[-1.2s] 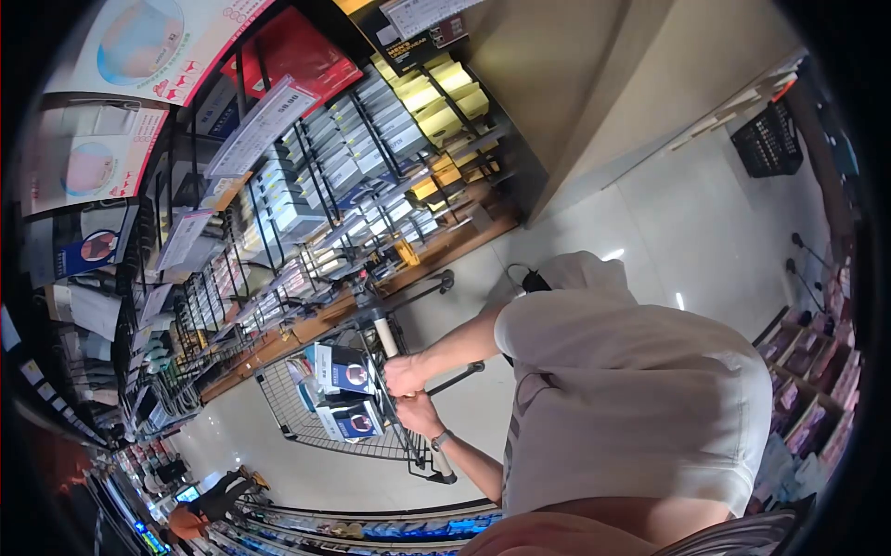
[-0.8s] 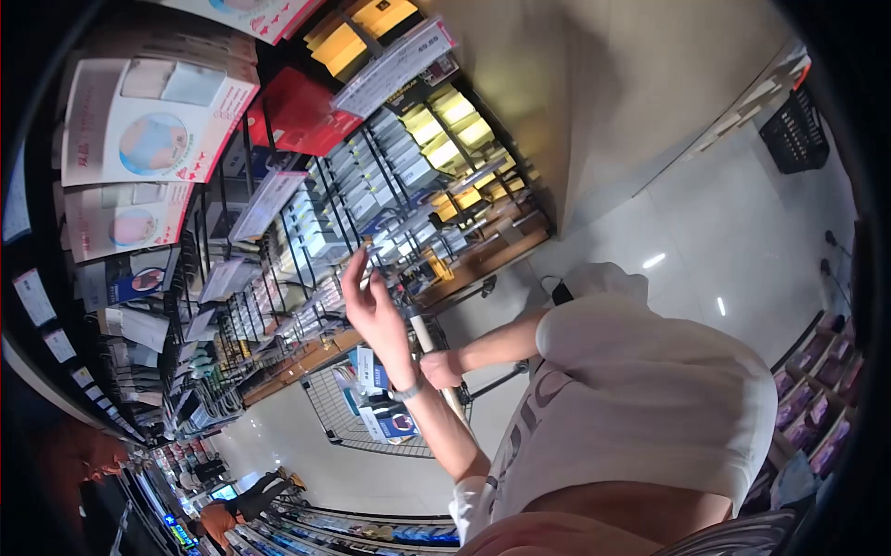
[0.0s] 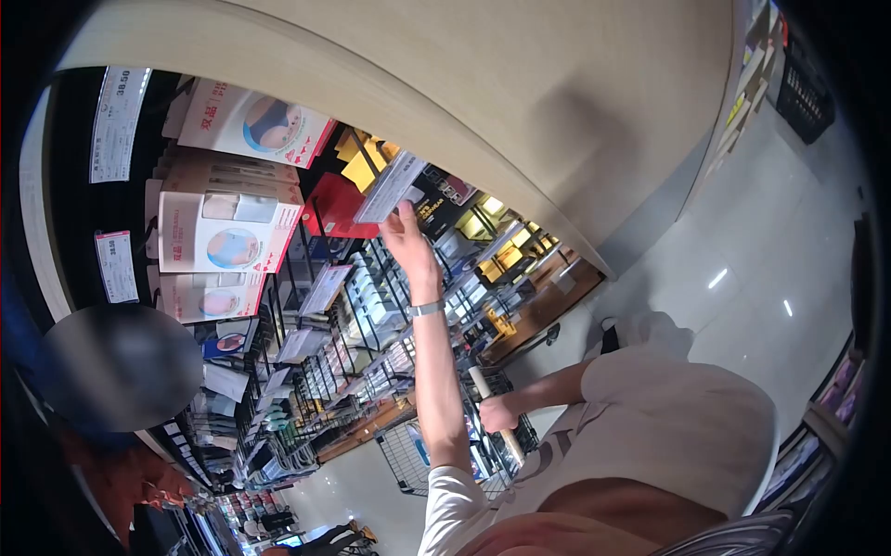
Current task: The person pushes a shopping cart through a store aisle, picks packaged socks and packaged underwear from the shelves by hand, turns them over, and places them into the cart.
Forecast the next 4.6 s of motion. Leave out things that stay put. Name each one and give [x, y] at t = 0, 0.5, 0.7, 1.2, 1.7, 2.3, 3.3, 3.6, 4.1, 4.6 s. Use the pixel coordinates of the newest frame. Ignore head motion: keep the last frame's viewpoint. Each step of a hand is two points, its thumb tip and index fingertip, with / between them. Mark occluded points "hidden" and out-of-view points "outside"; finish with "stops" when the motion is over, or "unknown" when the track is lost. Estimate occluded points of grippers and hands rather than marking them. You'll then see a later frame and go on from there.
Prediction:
wire shopping cart: [448, 438] [449, 454] [452, 452] [431, 462] stops
black and yellow underwear box: [432, 195] [442, 230] [453, 262] [388, 427] [402, 421] [410, 386] [418, 368] [417, 372] [421, 366] [414, 368]
left hand: [402, 202]/[404, 204] [404, 259]/[407, 238] [421, 287]/[424, 270] [377, 409]/[396, 391] [402, 436]/[407, 411] [391, 463]/[406, 420] [427, 443]/[423, 418] [431, 444]/[425, 421] [444, 428]/[431, 410] [436, 430]/[422, 410]
right hand: [508, 421]/[500, 422] [500, 427]/[494, 428] [497, 429]/[489, 430] [410, 378]/[401, 387] [386, 383]/[401, 392] [385, 338]/[382, 338] [388, 313]/[393, 321] [385, 319]/[391, 324] [388, 312]/[392, 317] [384, 315]/[388, 317]

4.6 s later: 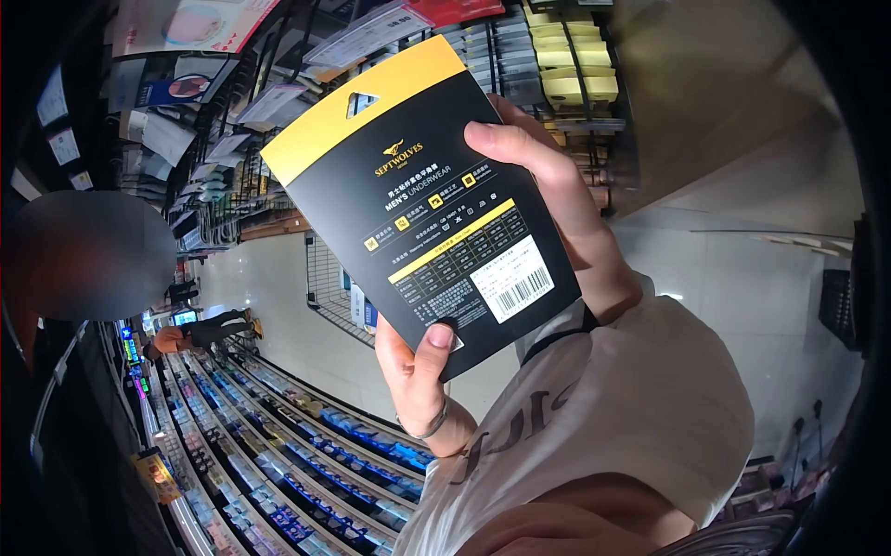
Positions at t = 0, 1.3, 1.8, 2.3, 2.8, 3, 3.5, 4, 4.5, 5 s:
black and yellow underwear box: [426, 208] [309, 326] [353, 305] [338, 279] stops
red underwear box: [457, 8] [457, 8] [457, 8] [457, 8] [457, 8] [457, 8] outside [450, 25] [457, 81] [322, 310]
left hand: [439, 329]/[418, 278] [283, 382]/[278, 354] [323, 329]/[329, 324] [332, 312]/[338, 312] [365, 287]/[364, 279] [354, 228]/[357, 226] outside [410, 35]/[410, 27] [394, 111]/[406, 79] [287, 325]/[281, 301]
right hand: [467, 123]/[459, 127] [280, 376]/[251, 356] [326, 304]/[336, 302] [339, 273]/[343, 271] [377, 245]/[370, 246] [395, 193]/[383, 189] [433, 6]/outside [460, 22]/outside [476, 122]/[487, 82] [356, 318]/[364, 306]

